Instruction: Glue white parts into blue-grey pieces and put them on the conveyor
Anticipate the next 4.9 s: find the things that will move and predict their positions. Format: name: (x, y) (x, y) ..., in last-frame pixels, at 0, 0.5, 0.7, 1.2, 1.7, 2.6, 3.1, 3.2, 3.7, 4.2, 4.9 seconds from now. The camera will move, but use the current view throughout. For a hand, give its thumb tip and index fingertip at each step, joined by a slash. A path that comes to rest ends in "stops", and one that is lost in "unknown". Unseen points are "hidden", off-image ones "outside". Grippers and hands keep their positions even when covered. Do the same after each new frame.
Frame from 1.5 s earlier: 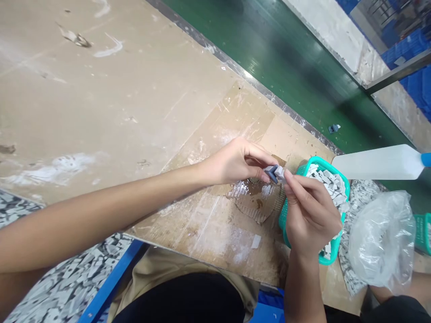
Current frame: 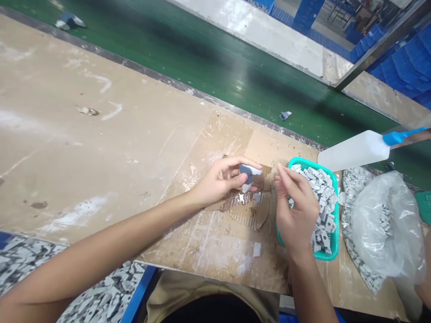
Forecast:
blue-grey plastic piece: (246, 175) (236, 167) (239, 168) (228, 117) (220, 87) (185, 71) stops
blue-grey plastic piece: (286, 115) (286, 115) (286, 115) (286, 115) (286, 115) (268, 121) (247, 177) (242, 176) (221, 160) (227, 164) (234, 176)
small white part: (255, 170) (240, 158) (245, 161) (235, 114) (223, 90) (193, 73) stops
small white part: hidden hidden hidden hidden hidden (332, 180) (275, 187) (263, 189) (238, 187) (234, 188) (251, 181)
left hand: (255, 180)/(258, 171) (242, 171)/(244, 159) (255, 171)/(252, 161) (246, 117)/(239, 110) (234, 88)/(225, 75) (258, 124)/(261, 121) (244, 177)/(248, 173) (242, 175)/(245, 173) (236, 165)/(238, 158) (238, 169)/(246, 156) (244, 184)/(242, 175)
right hand: (282, 184)/(275, 164) (318, 181)/(320, 167) (307, 186)/(301, 174) (295, 186)/(290, 177) (325, 177)/(310, 172) (320, 180)/(306, 175) (274, 191)/(272, 182) (263, 192)/(262, 188) (249, 193)/(244, 187) (248, 193)/(243, 186) (267, 190)/(263, 176)

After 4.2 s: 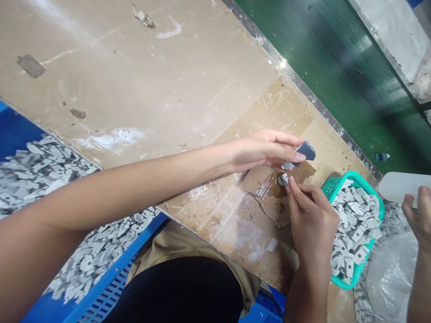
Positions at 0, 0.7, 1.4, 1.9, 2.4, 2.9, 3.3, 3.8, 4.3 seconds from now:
blue-grey plastic piece: (305, 152) (300, 168) (303, 186) (298, 184) (291, 175) (274, 160) (277, 133) (293, 60) (269, 25)
blue-grey plastic piece: (382, 157) (382, 157) (382, 157) (382, 157) (382, 157) (382, 157) (382, 157) (382, 157) (305, 73)
small white part: (285, 179) (320, 185) (298, 183) (292, 179) (290, 170) (277, 151) (280, 129) (292, 67) (274, 31)
left hand: (304, 162)/(312, 148) (296, 179)/(298, 168) (298, 194)/(304, 185) (299, 193)/(302, 187) (311, 182)/(312, 170) (288, 161)/(295, 156) (309, 138)/(305, 123) (314, 56)/(313, 42) (331, 87)/(334, 77)
right hand: (293, 190)/(286, 179) (329, 199)/(344, 185) (320, 205)/(324, 189) (315, 202)/(313, 185) (329, 201)/(346, 177) (407, 225)/(421, 208) (340, 216)/(333, 202) (351, 217)/(337, 209) (359, 217)/(339, 195)

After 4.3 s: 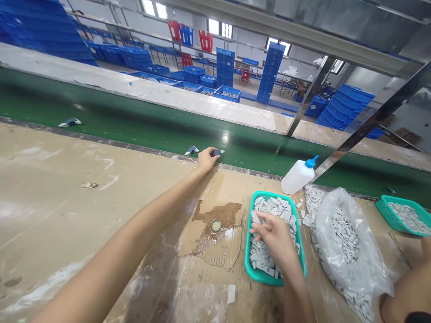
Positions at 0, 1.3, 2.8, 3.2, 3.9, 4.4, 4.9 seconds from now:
blue-grey plastic piece: (216, 153) (159, 210) (196, 225) (201, 224) (203, 217) (211, 190) (211, 150)
small white part: (256, 218) (225, 224) (225, 221) (223, 221) (213, 208) (217, 185) (214, 152)
left hand: (222, 158)/(221, 153) (196, 203)/(200, 195) (212, 233)/(211, 222) (212, 231)/(211, 222) (202, 216)/(204, 209) (215, 188)/(216, 184) (212, 154)/(209, 148)
right hand: (252, 220)/(250, 212) (217, 232)/(216, 227) (225, 229)/(208, 221) (223, 228)/(206, 221) (259, 212)/(263, 196) (265, 233)/(260, 223) (264, 234)/(260, 233)

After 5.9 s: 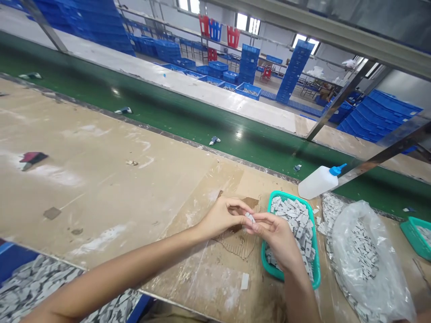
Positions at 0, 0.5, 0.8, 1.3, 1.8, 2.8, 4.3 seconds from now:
blue-grey plastic piece: (298, 167) (298, 167) (298, 167) (298, 167) (298, 167) (227, 176) (234, 215)
small white part: (250, 219) (234, 213) (234, 215) (232, 215) (235, 212) (236, 212) (238, 211)
left hand: (253, 223)/(253, 215) (222, 178)/(224, 179) (220, 176)/(222, 183) (219, 176)/(220, 185) (237, 168)/(246, 164) (231, 175)/(227, 170) (239, 218)/(242, 195)
right hand: (249, 224)/(249, 219) (236, 219)/(234, 218) (236, 224)/(233, 218) (237, 226)/(232, 218) (237, 220)/(229, 217) (242, 218)/(233, 212) (244, 218)/(230, 208)

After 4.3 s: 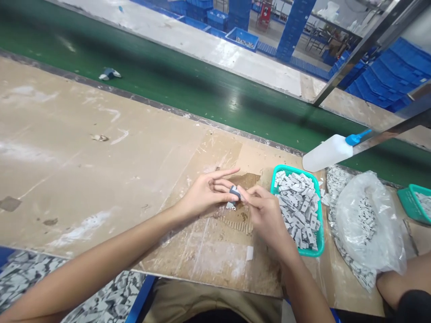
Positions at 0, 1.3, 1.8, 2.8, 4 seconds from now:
blue-grey plastic piece: (234, 194) (95, 68) stops
small white part: (238, 189) (103, 68) stops
small white part: hidden hidden (276, 186) (233, 194) (235, 191)
left hand: (240, 199)/(241, 172) (287, 165)/(285, 157) (278, 188)/(280, 180) (213, 138)/(218, 144) (246, 119)/(238, 111)
right hand: (246, 198)/(229, 188) (286, 190)/(279, 188) (277, 190)/(269, 184) (236, 199)/(234, 195) (239, 197)/(234, 193)

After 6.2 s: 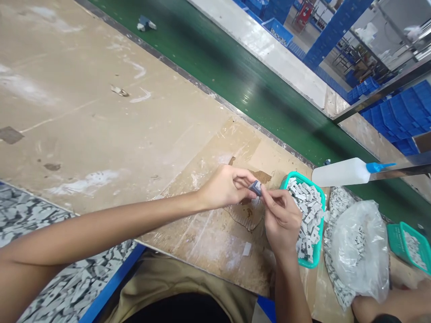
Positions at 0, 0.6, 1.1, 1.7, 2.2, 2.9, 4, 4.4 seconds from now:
blue-grey plastic piece: (255, 188) (253, 189) (239, 170) (261, 107) (245, 99) stops
blue-grey plastic piece: hidden (334, 154) (334, 154) (334, 154) (334, 154) (334, 154) (283, 137) (271, 133)
small white part: (258, 185) (255, 188) (243, 164) (264, 111) (250, 100) stops
small white part: hidden hidden hidden hidden (291, 197) (272, 194) (245, 188) (245, 188)
left hand: (257, 198)/(260, 189) (258, 198)/(265, 181) (240, 170)/(245, 163) (265, 114)/(262, 106) (279, 136)/(281, 128) (274, 199)/(276, 191) (268, 124)/(274, 124) (265, 130)/(271, 128)
right hand: (271, 200)/(256, 186) (263, 198)/(255, 184) (314, 195)/(310, 186) (296, 208)/(289, 198) (293, 201)/(287, 196) (276, 197)/(274, 196) (252, 196)/(244, 188) (252, 195)/(244, 188)

